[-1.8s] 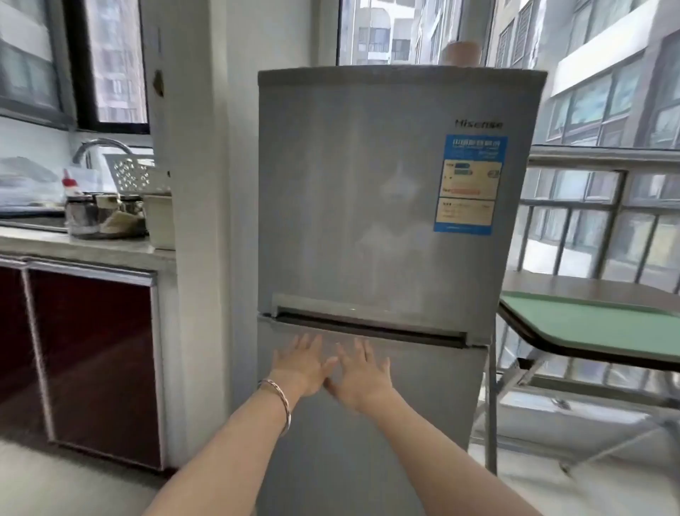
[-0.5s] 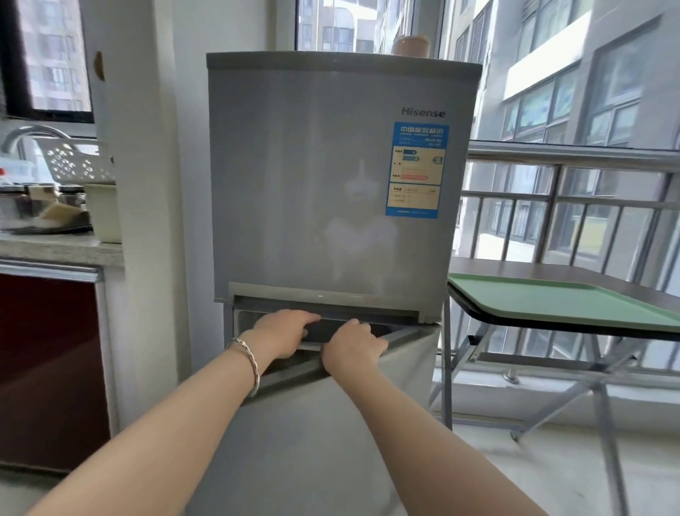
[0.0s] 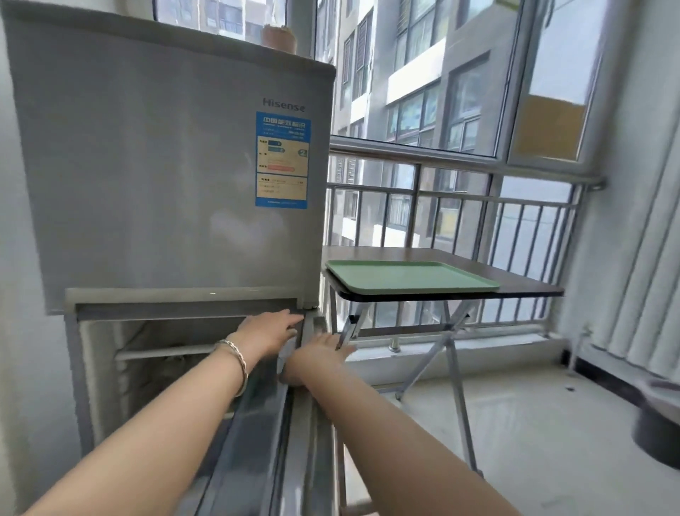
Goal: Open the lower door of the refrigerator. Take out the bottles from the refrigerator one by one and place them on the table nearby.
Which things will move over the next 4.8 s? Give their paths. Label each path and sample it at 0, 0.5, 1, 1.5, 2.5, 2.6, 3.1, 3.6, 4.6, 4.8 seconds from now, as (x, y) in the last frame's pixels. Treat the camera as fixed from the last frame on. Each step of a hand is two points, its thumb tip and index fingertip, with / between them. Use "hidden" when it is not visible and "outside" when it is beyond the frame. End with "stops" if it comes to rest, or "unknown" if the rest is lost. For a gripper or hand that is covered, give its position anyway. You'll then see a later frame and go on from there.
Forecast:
grey lower refrigerator door: (301, 457) (402, 469) (420, 476) (431, 435) stops
unlabelled clear bottle with green cap: hidden (255, 369) (255, 369) (253, 368) (249, 368) (250, 365) (248, 373) (279, 319) (348, 227) (347, 226)
left hand: (295, 329)/(304, 314) (367, 344)/(361, 323) (365, 344)/(359, 321) (265, 352)/(259, 364) (221, 387)/(222, 393) (221, 388)/(225, 387) (248, 383)/(248, 358) (288, 305)/(289, 296) (349, 223)/(342, 230) (353, 227)/(343, 233)
right hand: (288, 371)/(311, 333) (369, 379)/(382, 330) (369, 368)/(388, 328) (273, 371)/(275, 364) (250, 386)/(256, 367) (254, 392)/(250, 371) (239, 355)/(242, 335) (291, 263)/(296, 267) (338, 245)/(360, 234) (342, 247)/(367, 237)

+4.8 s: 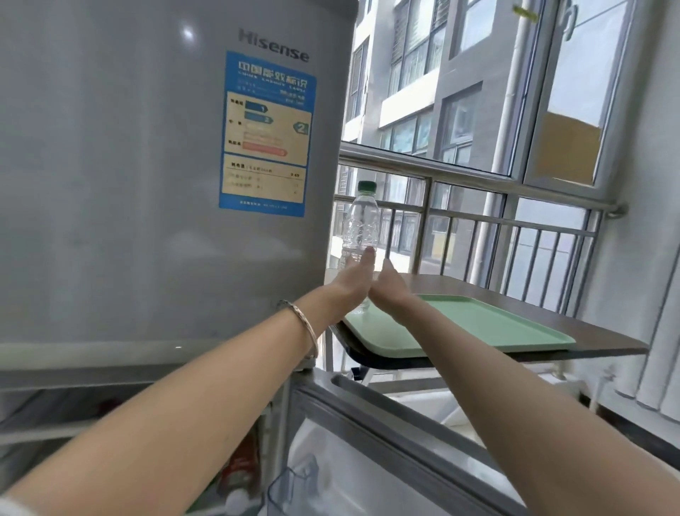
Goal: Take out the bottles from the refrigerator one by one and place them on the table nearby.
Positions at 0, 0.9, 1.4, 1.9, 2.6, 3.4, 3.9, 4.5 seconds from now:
water bottle with green cap and green-white label: (153, 444) (153, 444) (181, 443) (181, 454) (281, 381) (403, 254) (392, 255) (392, 251)
left hand: (371, 246)/(354, 254) (180, 442)/(175, 466) (158, 497)/(171, 480) (185, 478)/(183, 435) (310, 329)/(297, 313) (410, 280)/(415, 290) (404, 278)/(402, 291) (311, 334)/(310, 359)
right hand: (352, 274)/(384, 260) (158, 488)/(161, 491) (182, 502)/(183, 463) (199, 474)/(186, 434) (293, 363)/(315, 306) (410, 274)/(410, 277) (410, 273)/(390, 277) (305, 355)/(304, 351)

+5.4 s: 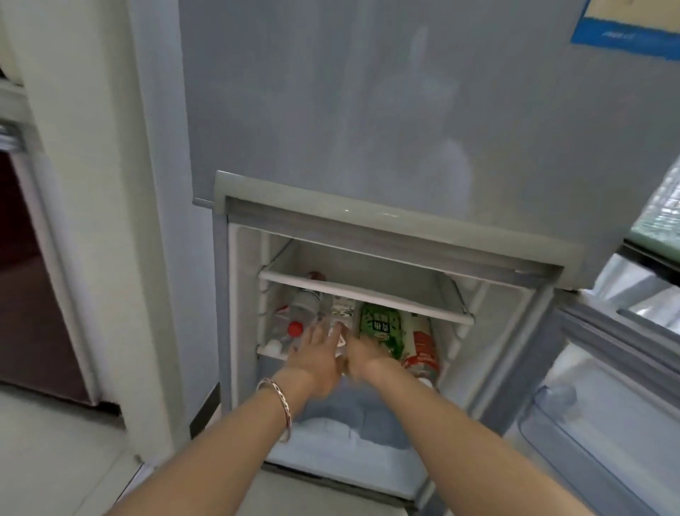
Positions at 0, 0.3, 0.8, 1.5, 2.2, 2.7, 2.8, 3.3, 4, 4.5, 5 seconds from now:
square clear bottle with yellow label: (341, 319) (343, 320) (364, 345) (559, 308) outside outside outside outside stops
left hand: (341, 354)/(338, 320) (323, 358)/(318, 323) (361, 370)/(354, 321) outside/(618, 250) outside outside outside outside (352, 367)/(356, 358) (314, 333)/(292, 323) (290, 330)/(288, 336)
right hand: (342, 363)/(339, 320) (344, 365)/(335, 329) (372, 364)/(357, 332) (641, 312)/(644, 288) outside outside outside outside (363, 363)/(361, 356) (326, 358)/(325, 317) (330, 370)/(332, 316)

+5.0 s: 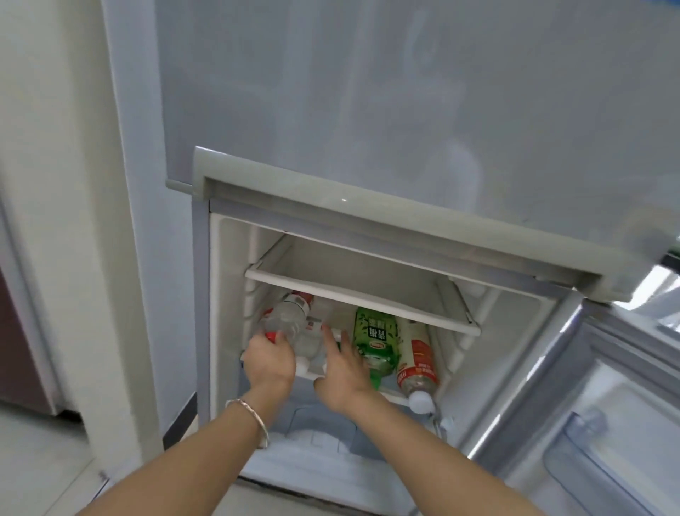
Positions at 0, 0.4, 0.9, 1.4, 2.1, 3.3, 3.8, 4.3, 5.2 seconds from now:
water bottle with red cap and red-white label: (287, 317) (278, 333) (546, 315) outside outside stops
water bottle with white cap and red-patterned label: (262, 322) hidden hidden hidden hidden hidden (270, 327) (279, 329) (414, 351)
left hand: (278, 336)/(275, 343) (255, 306)/(254, 332) outside/(634, 119) outside outside (500, 275)/(474, 328) (287, 340)/(263, 340) (283, 352)/(278, 363) (479, 211)/(434, 241)
right hand: (321, 381)/(325, 322) (311, 404)/(320, 319) (453, 392)/(477, 295) outside outside (458, 312)/(461, 324) (301, 362)/(303, 343) (319, 383)/(319, 367) (387, 424)/(390, 349)

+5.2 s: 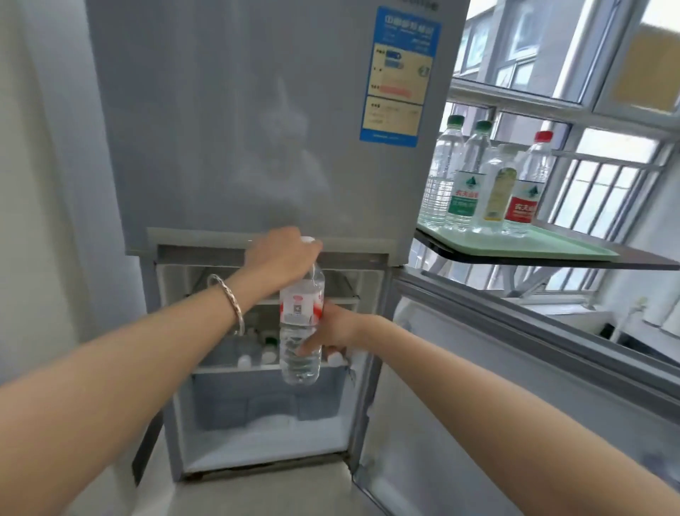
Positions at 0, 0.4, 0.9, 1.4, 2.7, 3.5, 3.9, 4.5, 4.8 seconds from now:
water bottle with white cap and red-patterned label: (302, 314) (455, 188) (466, 176) (457, 174) stops
water bottle with white cap and red-patterned label: (246, 349) (246, 349) hidden hidden (244, 346) (263, 355) (386, 270) (505, 171) (495, 177)
left hand: (315, 240)/(300, 257) (467, 103)/(450, 125) (457, 170)/(456, 186) (447, 179)/(442, 192) (261, 353)/(240, 364) (290, 297)/(272, 312) (429, 198)/(401, 219) (509, 177)/(499, 178) (504, 212)/(491, 214)
right hand: (297, 355)/(294, 320) (439, 221)/(456, 207) (438, 197)/(476, 190) (437, 204)/(458, 188) (272, 379)/(274, 341) (266, 393)/(264, 342) (376, 304)/(377, 281) (490, 189)/(506, 186) (484, 197)/(481, 196)

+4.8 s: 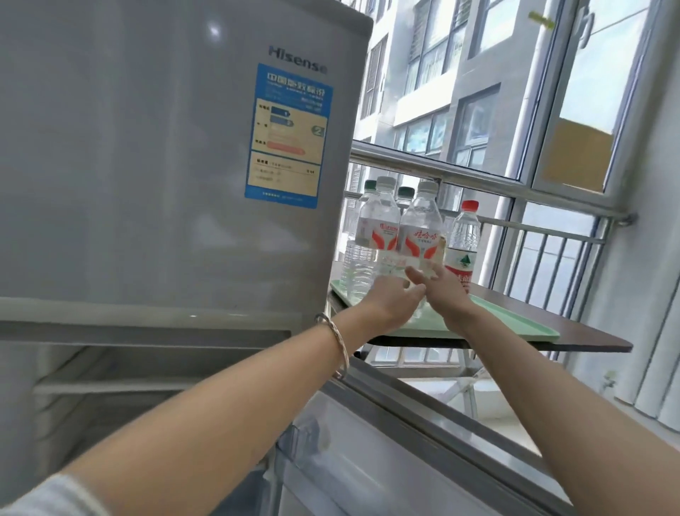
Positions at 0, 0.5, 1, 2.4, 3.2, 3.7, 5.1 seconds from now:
white drink bottle with green neck band: hidden hidden hidden (119, 448) (364, 249) (466, 261) (428, 271)
left hand: (424, 284)/(416, 285) (379, 286)/(380, 290) (209, 419)/(207, 430) (135, 397)/(114, 415) (360, 196)/(348, 212) (466, 270)/(447, 253) (197, 409)/(203, 422)
right hand: (406, 266)/(408, 264) (406, 273)/(412, 259) (222, 427)/(212, 427) (155, 487)/(186, 426) (361, 267)/(379, 264) (461, 271)/(466, 262) (220, 406)/(210, 405)

